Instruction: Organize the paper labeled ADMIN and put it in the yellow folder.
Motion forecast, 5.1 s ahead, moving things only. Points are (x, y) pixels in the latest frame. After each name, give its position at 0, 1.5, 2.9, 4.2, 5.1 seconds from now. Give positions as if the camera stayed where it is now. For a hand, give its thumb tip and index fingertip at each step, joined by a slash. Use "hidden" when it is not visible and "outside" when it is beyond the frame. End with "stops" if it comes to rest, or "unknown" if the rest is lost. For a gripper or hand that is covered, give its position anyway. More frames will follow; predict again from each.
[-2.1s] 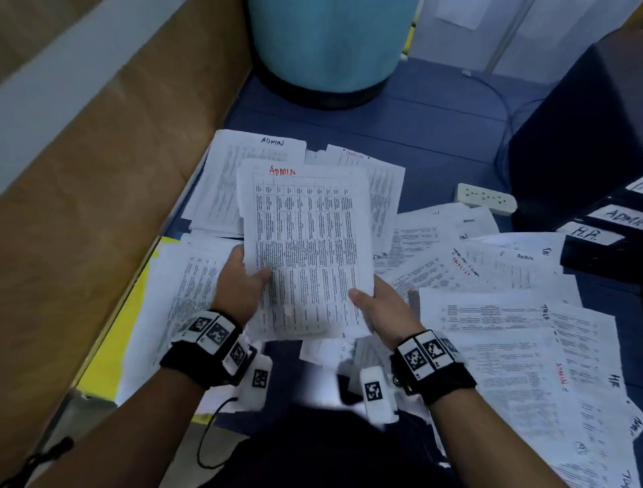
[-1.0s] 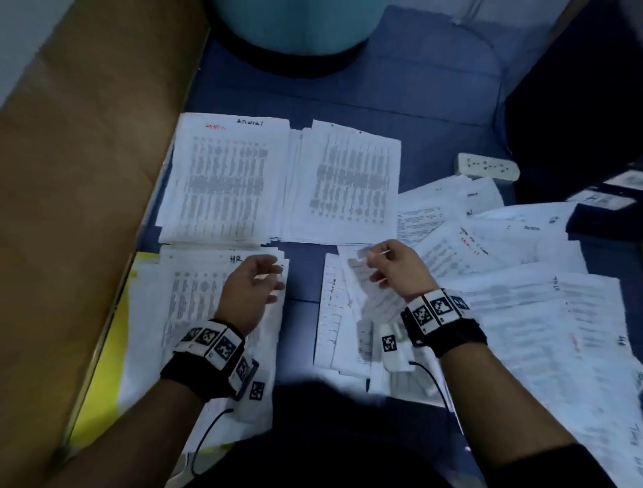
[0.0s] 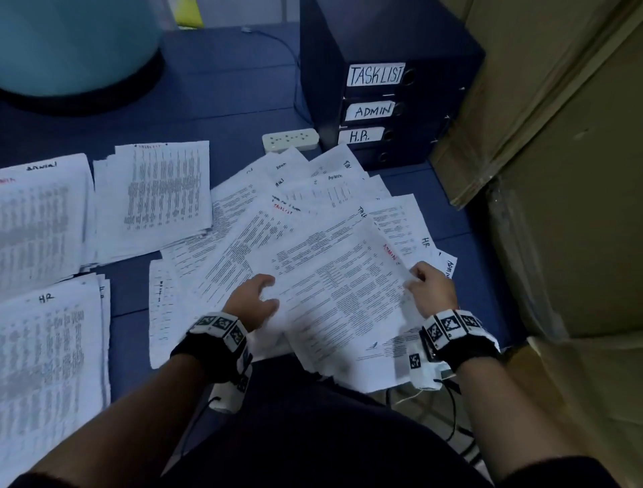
red ADMIN sheet with circled number: (342, 297) (266, 265) (21, 227) stops
sheet with black TASK LIST heading: (306, 252) hidden (143, 170) (133, 193) (133, 193)
bunch of TASKLIST sheets with black and red headings: (241, 252) (241, 252) (241, 252) (241, 252) (281, 258)
left hand: (276, 302)/(273, 279) (196, 271)/(199, 273) outside (160, 267)/(160, 250) (216, 292)/(207, 270)
right hand: (413, 281)/(412, 281) (328, 198)/(327, 198) (182, 170)/(187, 166) (269, 257)/(281, 254) (336, 262)/(344, 265)

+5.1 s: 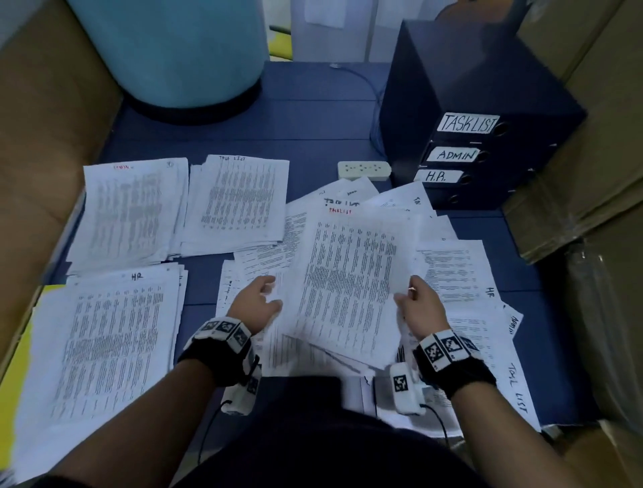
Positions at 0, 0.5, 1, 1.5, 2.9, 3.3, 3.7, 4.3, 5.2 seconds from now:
bunch of TASKLIST sheets with black and red headings: (350, 282) (337, 271) (340, 253) (372, 239) (386, 230) (340, 256) (355, 247) (360, 237) (305, 230)
left hand: (280, 301)/(274, 279) (276, 275)/(284, 260) (267, 272)/(275, 252) (256, 264)/(262, 247) (253, 258)/(271, 248) (273, 257)/(273, 271) (269, 248)/(276, 263) (311, 257)/(299, 184) (236, 266)/(238, 269)
right hand: (399, 295)/(408, 300) (389, 279)/(394, 278) (397, 264)/(390, 274) (453, 254)/(451, 273) (440, 262)/(440, 247) (388, 272)/(383, 262) (415, 268)/(410, 255) (389, 257)/(394, 245) (340, 247)/(340, 238)

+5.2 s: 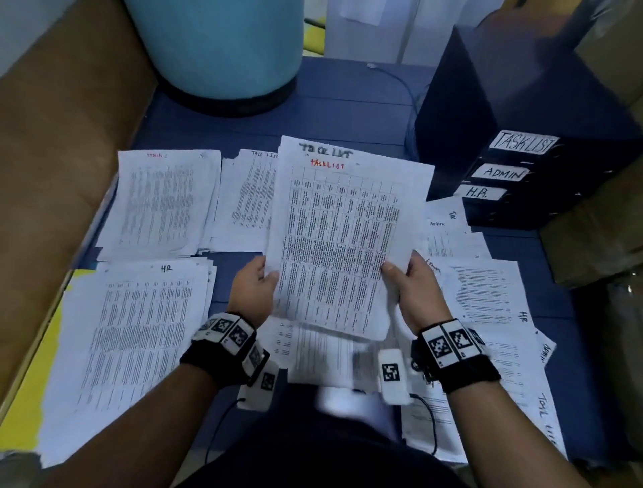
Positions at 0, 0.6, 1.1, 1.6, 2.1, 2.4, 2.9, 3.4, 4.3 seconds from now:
bunch of TASKLIST sheets with black and red headings: (344, 239) (270, 189) (263, 195) stops
bunch of papers topped by H.R. form with blacked-out header: hidden (351, 337) (351, 337) (351, 337) (375, 324) (374, 325) (288, 303) (292, 294) (357, 302)
left hand: (273, 271)/(277, 275) (209, 258)/(206, 248) (219, 264)/(223, 253) (343, 313)/(347, 297) (347, 315)/(336, 279) (337, 295)/(339, 281) (243, 280)/(246, 280) (250, 273)/(252, 271) (314, 279)/(319, 277)
right hand: (382, 261)/(382, 252) (307, 219)/(306, 220) (309, 227)/(318, 232) (441, 334)/(449, 341) (456, 333)/(460, 334) (448, 294)/(450, 295) (388, 274)/(399, 274) (390, 271)/(396, 271) (476, 263)/(479, 259)

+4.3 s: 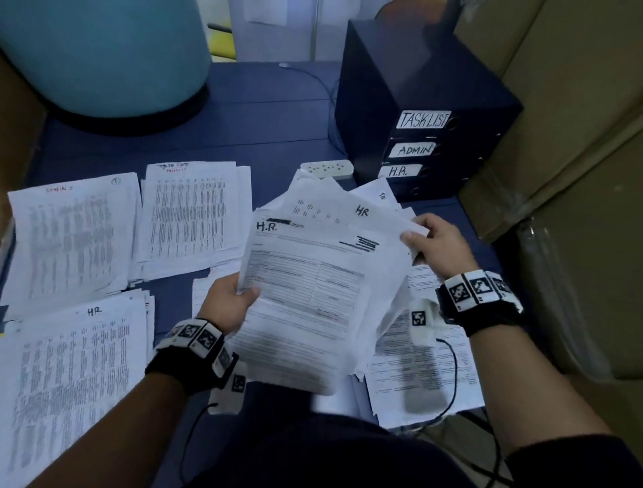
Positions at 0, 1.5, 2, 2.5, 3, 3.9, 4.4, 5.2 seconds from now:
bunch of papers topped by H.R. form with blacked-out header: (306, 297) (284, 285) (239, 317) (101, 397) (62, 412) stops
bunch of H.R. table sheets: hidden hidden (337, 271) (337, 271) (337, 271) (322, 294) (336, 277) (350, 250)
left hand: (258, 284)/(262, 281) (238, 290)/(239, 276) (190, 345)/(185, 335) outside (158, 329)/(159, 307) (279, 333)/(267, 299) (271, 295)/(254, 276) (258, 297)/(262, 282)
right hand: (404, 236)/(405, 232) (345, 253)/(336, 246) (283, 295)/(282, 283) (253, 311)/(260, 321) (300, 308)/(304, 318) (359, 316)/(375, 316) (382, 301)/(380, 311) (400, 274)/(399, 288)

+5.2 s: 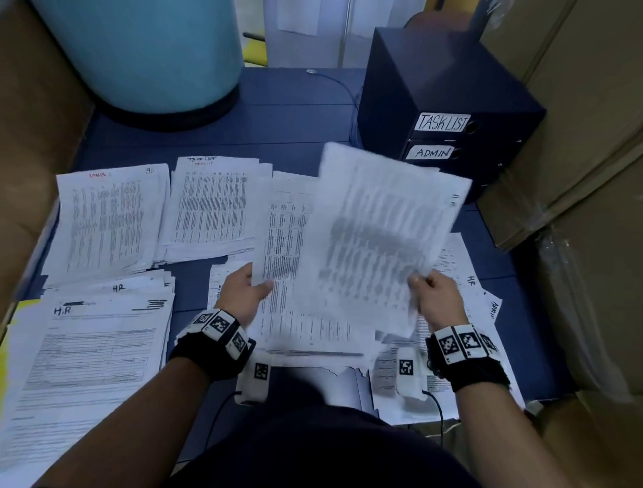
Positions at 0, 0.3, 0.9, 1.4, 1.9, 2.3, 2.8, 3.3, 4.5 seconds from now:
bunch of H.R. table sheets: (362, 247) (374, 248) (333, 261) (413, 240) (345, 253) (307, 251) (148, 321) (88, 366) (88, 366)
left hand: (270, 282)/(274, 269) (257, 273)/(259, 261) (280, 273)/(271, 272) (254, 271)/(274, 253) (294, 254)/(285, 256) (268, 281)/(261, 240) (62, 366)/(63, 365) (40, 380)/(21, 349) (255, 322)/(246, 294)
right hand: (408, 271)/(407, 285) (449, 269)/(444, 272) (372, 285)/(367, 285) (439, 272)/(436, 268) (377, 283)/(373, 270) (342, 273)/(350, 272) (216, 319)/(223, 323) (250, 312)/(252, 320) (384, 292)/(385, 295)

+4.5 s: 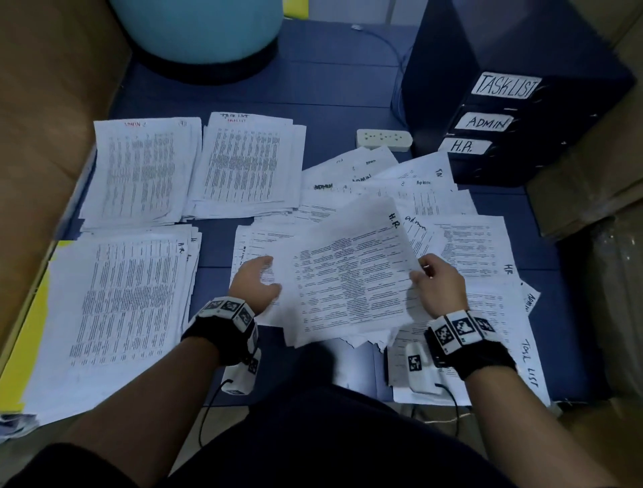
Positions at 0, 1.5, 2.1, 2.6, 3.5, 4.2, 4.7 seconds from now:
bunch of H.R. table sheets and blank form: (347, 274) (376, 222) (374, 224) (350, 236) (357, 229) (161, 293) (107, 308)
left hand: (277, 285)/(270, 256) (266, 231)/(278, 229) (267, 230)/(276, 223) (277, 231)/(282, 224) (264, 229)/(272, 222) (106, 298)/(107, 282) (110, 276)/(96, 246)
right hand: (414, 269)/(414, 272) (461, 237)/(458, 236) (437, 241)/(434, 230) (401, 246)/(397, 238) (411, 242)/(409, 229) (279, 259)/(287, 253) (292, 267)/(295, 269)

